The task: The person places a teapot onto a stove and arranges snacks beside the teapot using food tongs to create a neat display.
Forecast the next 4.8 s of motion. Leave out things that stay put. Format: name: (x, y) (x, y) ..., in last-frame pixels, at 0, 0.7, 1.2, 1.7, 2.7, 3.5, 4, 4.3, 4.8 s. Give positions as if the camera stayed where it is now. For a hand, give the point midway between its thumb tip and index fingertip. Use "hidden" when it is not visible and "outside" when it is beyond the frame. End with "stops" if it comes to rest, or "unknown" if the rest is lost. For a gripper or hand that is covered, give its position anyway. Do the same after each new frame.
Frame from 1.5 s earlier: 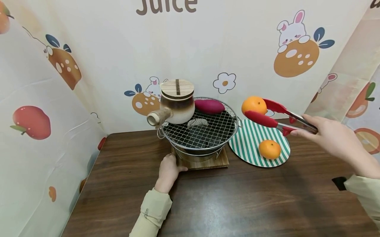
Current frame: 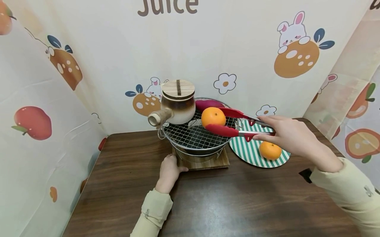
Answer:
red-tipped metal tongs: (247, 127) (240, 126) (238, 126) (240, 124) (278, 122) (299, 140) (301, 148) (301, 152) (298, 157)
right hand: (257, 127) (250, 127) (247, 127) (249, 125) (292, 127) (311, 149) (314, 160) (314, 162) (312, 165)

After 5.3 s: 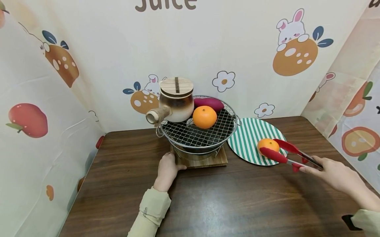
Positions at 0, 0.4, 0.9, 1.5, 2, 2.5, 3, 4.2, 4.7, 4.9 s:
orange mandarin: (268, 148) (268, 148) (268, 148) (268, 148) (270, 142) (270, 130) (265, 117) (239, 114) (234, 115) (232, 115)
red-tipped metal tongs: (295, 157) (294, 159) (292, 161) (292, 161) (295, 156) (296, 145) (293, 135) (271, 129) (264, 129) (262, 128)
right hand: (308, 164) (306, 164) (305, 165) (306, 165) (308, 162) (308, 154) (306, 143) (283, 133) (275, 131) (272, 130)

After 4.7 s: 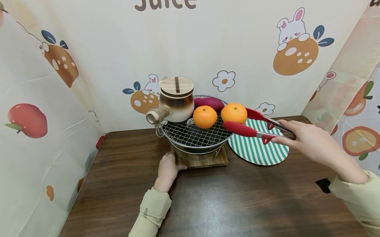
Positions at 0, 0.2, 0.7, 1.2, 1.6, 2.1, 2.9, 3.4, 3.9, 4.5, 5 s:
red-tipped metal tongs: (265, 128) (263, 128) (259, 128) (262, 127) (275, 118) (299, 115) (313, 126) (313, 131) (315, 135) (312, 139) (311, 139)
right hand: (275, 131) (273, 130) (270, 129) (272, 128) (286, 122) (307, 124) (324, 140) (323, 143) (323, 149) (320, 152) (318, 150)

